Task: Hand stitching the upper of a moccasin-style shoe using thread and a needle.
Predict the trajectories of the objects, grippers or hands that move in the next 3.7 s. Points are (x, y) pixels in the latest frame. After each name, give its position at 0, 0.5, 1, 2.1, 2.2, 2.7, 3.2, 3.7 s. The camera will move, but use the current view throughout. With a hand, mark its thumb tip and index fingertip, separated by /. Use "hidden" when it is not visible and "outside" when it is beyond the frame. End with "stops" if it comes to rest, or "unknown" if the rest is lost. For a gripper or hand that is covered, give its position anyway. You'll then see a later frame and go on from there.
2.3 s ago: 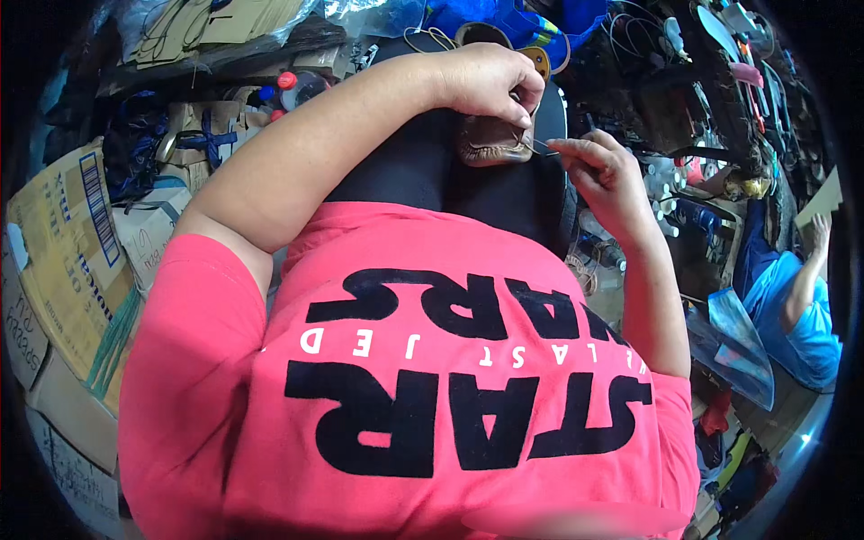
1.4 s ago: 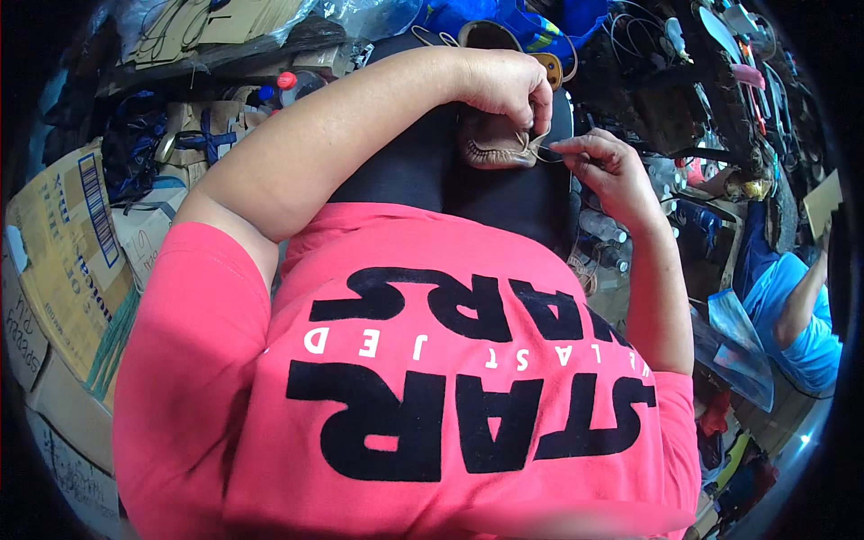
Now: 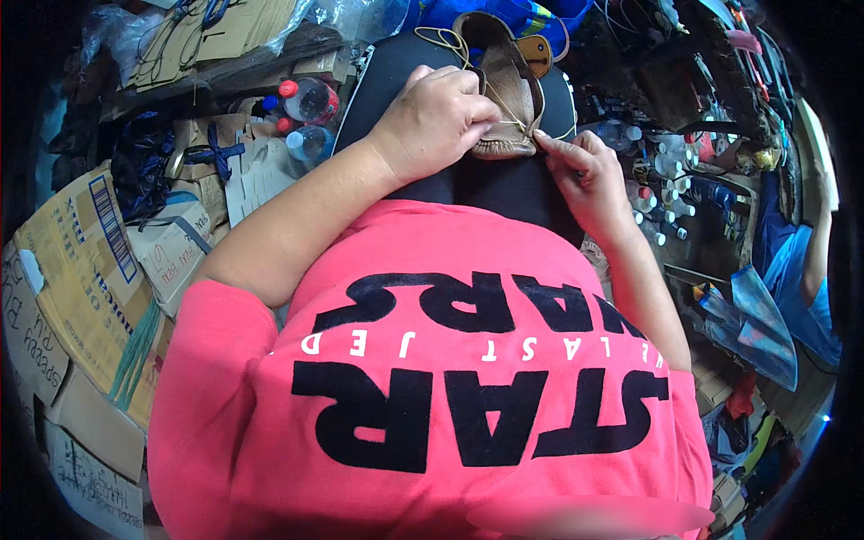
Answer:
tan stitching thread: (510, 113) (511, 104) (501, 91) (512, 90) (512, 89) (527, 100) (551, 130) (559, 118)
left hand: (484, 126)/(491, 119) (490, 124)/(505, 120) (483, 115)/(496, 114) (482, 123)/(494, 117) (488, 122)/(497, 113) (498, 126)/(498, 116) (509, 126)/(509, 121) (517, 134)/(515, 129)
right hand: (556, 165)/(539, 139) (564, 156)/(544, 135) (564, 140)/(541, 129) (551, 145)/(538, 122) (547, 144)/(536, 122) (534, 133)/(541, 133) (588, 167)/(589, 158) (604, 102)/(609, 92)

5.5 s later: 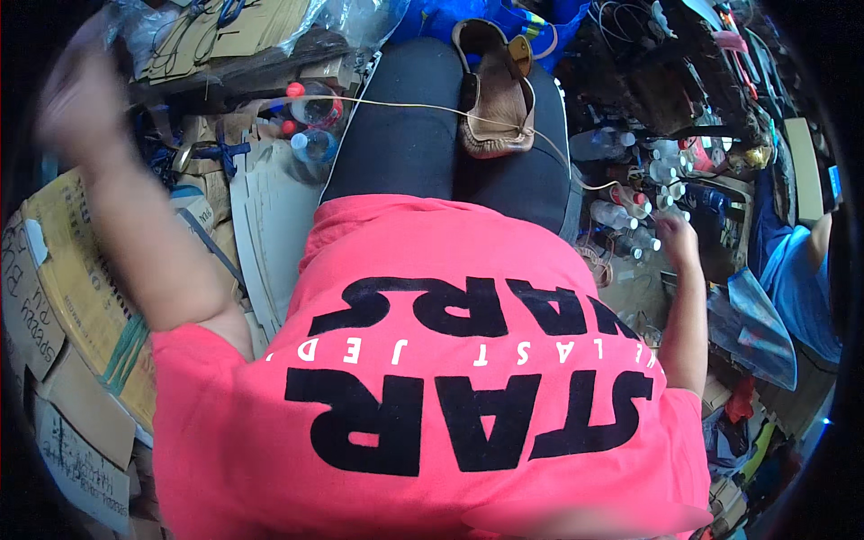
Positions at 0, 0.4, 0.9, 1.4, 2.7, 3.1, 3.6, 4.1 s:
brown leather moccasin shoe: (497, 94) (504, 136) (501, 136) (502, 137) (494, 89) (494, 89) (500, 87) (498, 68)
tan stitching thread: (459, 113) (547, 135) (536, 135) (526, 137) (506, 118) (467, 105) (390, 106) (397, 102)
left hand: (196, 6)/outside (528, 120)/(531, 105) (522, 130)/(526, 127) (508, 136)/(527, 137) outside/(378, 37) (319, 26)/(332, 48) (485, 159)/(490, 136) (506, 136)/(499, 116)
right hand: (660, 234)/(659, 224) (565, 128)/(561, 120) (551, 141)/(546, 132) (558, 151)/(542, 142) (599, 178)/(601, 188) (654, 175)/(638, 172) (526, 100)/(530, 70) (533, 121)/(551, 103)

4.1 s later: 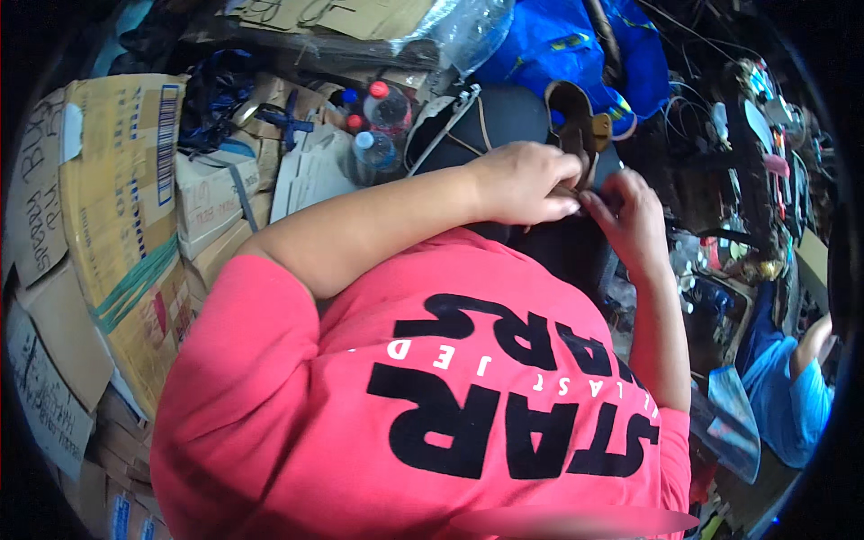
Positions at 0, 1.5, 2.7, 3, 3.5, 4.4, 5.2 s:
brown leather moccasin shoe: (575, 138) (560, 192) (571, 161) (574, 159) stops
tan stitching thread: (475, 140) (580, 197) (541, 147) (565, 172) (573, 176) (573, 165) (576, 165)
left hand: (565, 202)/(563, 181) (575, 185)/(586, 190) (479, 30)/(485, 32) (535, 176)/(547, 171) (551, 180)/(561, 178) (552, 181)/(560, 180) (554, 188)/(557, 180)
right hand: (591, 193)/(609, 181) (608, 212)/(603, 202) (598, 219)/(595, 204) (598, 229)/(590, 207) (609, 225)/(594, 200) (604, 219)/(586, 197) (592, 214)/(587, 197)

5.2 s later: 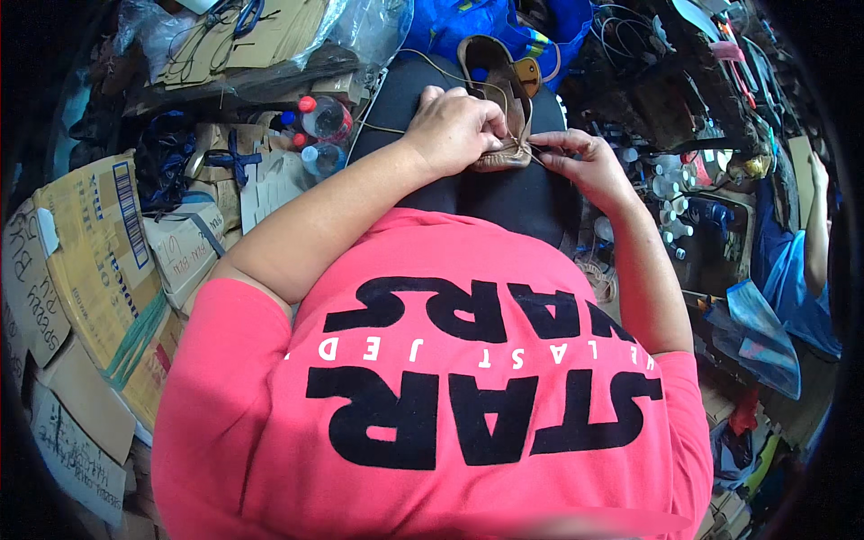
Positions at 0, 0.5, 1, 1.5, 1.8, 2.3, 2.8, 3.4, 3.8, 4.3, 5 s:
brown leather moccasin shoe: (502, 103) (505, 93) (504, 98) (502, 96) (497, 108) (497, 108) (497, 108) (496, 146) (497, 147) (493, 143) (493, 104)
tan stitching thread: (510, 113) (526, 127) (550, 149) (527, 149) (482, 136) (488, 92) (490, 128) (533, 148) (521, 149) (517, 147) (496, 124)
metal sewing needle: (513, 146) (522, 148) (579, 150) (565, 153) (554, 155) (534, 161) hidden hidden hidden hidden hidden
left hand: (494, 142)/(495, 135) (504, 144)/(501, 137) (506, 143)/(508, 137) (499, 144)/(501, 140) (396, 129)/(407, 126) (483, 189)/(473, 187) (326, 74)/(324, 49) (518, 141)/(517, 131) (509, 143)/(524, 142) (502, 138)/(517, 133) (422, 65)/(398, 98)
right hand: (542, 158)/(532, 142) (532, 149)/(539, 150) (585, 150)/(591, 149) (551, 148)/(540, 140) (599, 163)/(592, 155) (557, 156)/(557, 161) (651, 221)/(652, 215) (550, 146)/(544, 140) (549, 158)/(537, 147) (541, 154)/(527, 149) (651, 168)/(636, 154)

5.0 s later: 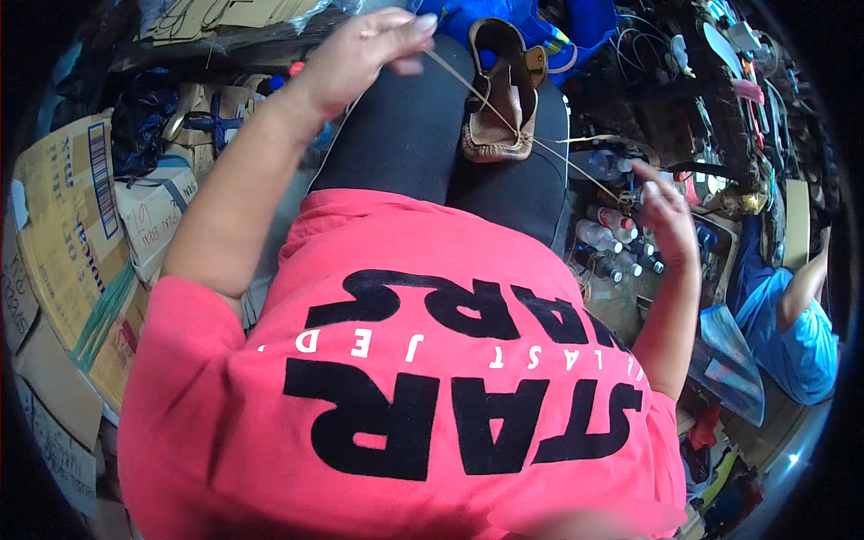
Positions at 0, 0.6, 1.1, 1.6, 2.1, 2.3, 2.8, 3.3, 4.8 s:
brown leather moccasin shoe: (501, 97) (501, 97) (504, 92) (517, 111) (511, 133) (509, 136) (504, 143) (503, 140) (507, 119)
tan stitching thread: (499, 116) (472, 103) (486, 101) (413, 66) (545, 164) (551, 169) (533, 155) (533, 152) (518, 136)
metal sewing needle: hidden hidden hidden hidden hidden hidden (540, 157) (538, 155) (526, 143)
left hand: (433, 44)/(401, 76) (347, 19)/(352, 51) (482, 62)/(466, 47) (535, 115)/(532, 85) (540, 123)/(538, 76) (538, 132)/(537, 104) (530, 140)/(535, 133) (525, 137)/(536, 136) (493, 90)/(519, 87)
right hand: (648, 185)/(635, 167) (646, 192)/(643, 184) (523, 107)/(545, 107) (532, 148)/(548, 155) (556, 178)/(579, 195) (565, 177)/(585, 197) (563, 182)/(550, 160) (558, 168)/(550, 155) (544, 158)/(537, 143)

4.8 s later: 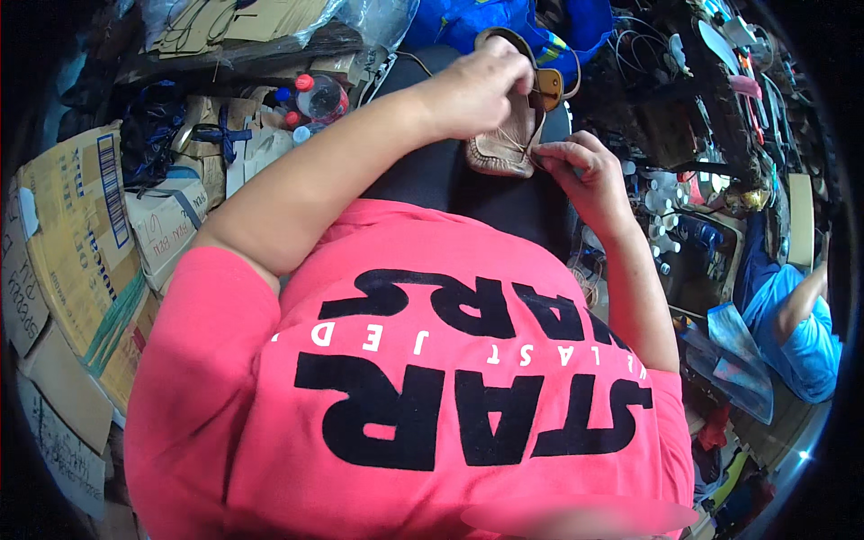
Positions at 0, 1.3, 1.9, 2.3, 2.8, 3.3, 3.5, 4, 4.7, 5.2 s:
brown leather moccasin shoe: (510, 127) (513, 105) (514, 103) (514, 94) (510, 97) (507, 96) (510, 97) (511, 100) (494, 172) (494, 172)
tan stitching thread: (521, 143) (530, 155) (523, 137) (521, 156) (542, 156) (549, 138) (542, 153) (511, 116) (575, 118) (474, 119)
metal sewing needle: hidden hidden (515, 144) (517, 154) (548, 159) hidden hidden hidden hidden hidden
left hand: (496, 99)/(521, 95) (501, 137)/(511, 138) (497, 145)/(502, 134) (509, 149)/(509, 141) (505, 143)/(505, 136) (508, 145)/(507, 140) (509, 146)/(510, 140) (500, 151)/(503, 142) (521, 128)/(521, 160) (154, 96)/(145, 93)
right hand: (548, 165)/(540, 150) (557, 166)/(538, 151) (544, 163)/(537, 144) (527, 158)/(533, 154) (561, 175)/(567, 172) (584, 137)/(585, 130) (557, 155)/(555, 148) (553, 157)/(536, 147) (648, 113)/(623, 114) (666, 259)/(666, 258)

